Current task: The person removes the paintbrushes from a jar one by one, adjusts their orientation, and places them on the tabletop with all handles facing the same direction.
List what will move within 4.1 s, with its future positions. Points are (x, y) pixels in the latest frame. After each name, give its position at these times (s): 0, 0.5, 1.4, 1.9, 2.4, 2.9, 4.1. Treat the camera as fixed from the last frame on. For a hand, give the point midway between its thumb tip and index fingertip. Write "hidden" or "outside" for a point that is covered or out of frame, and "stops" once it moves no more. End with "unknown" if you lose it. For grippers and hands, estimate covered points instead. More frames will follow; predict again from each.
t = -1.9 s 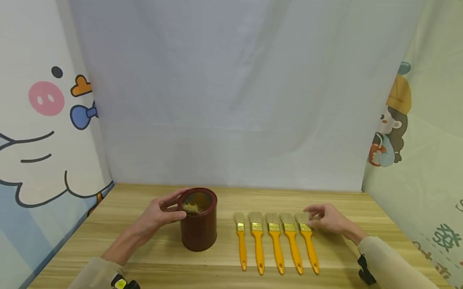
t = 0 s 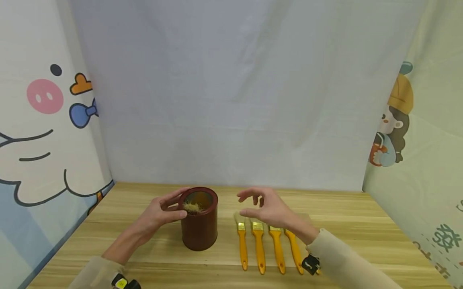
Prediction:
right hand: (235, 201) (204, 203) (188, 205) (192, 188) (195, 183) (194, 184) (190, 193)

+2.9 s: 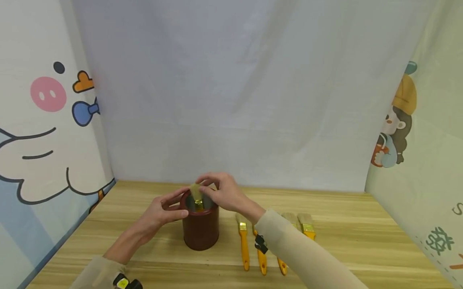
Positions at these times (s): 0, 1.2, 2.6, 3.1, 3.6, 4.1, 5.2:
narrow yellow paintbrush: (200, 207) (196, 204) (210, 186) (220, 169) (240, 182) (260, 201) (303, 218)
right hand: (197, 184) (192, 192) (208, 163) (219, 145) (237, 157) (255, 174) (296, 190)

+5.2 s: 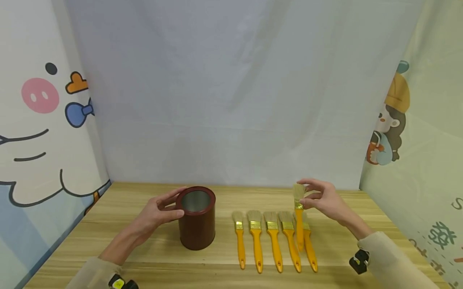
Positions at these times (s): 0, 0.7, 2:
narrow yellow paintbrush: (299, 217) (323, 232) (323, 238)
right hand: (292, 189) (312, 203) (310, 213)

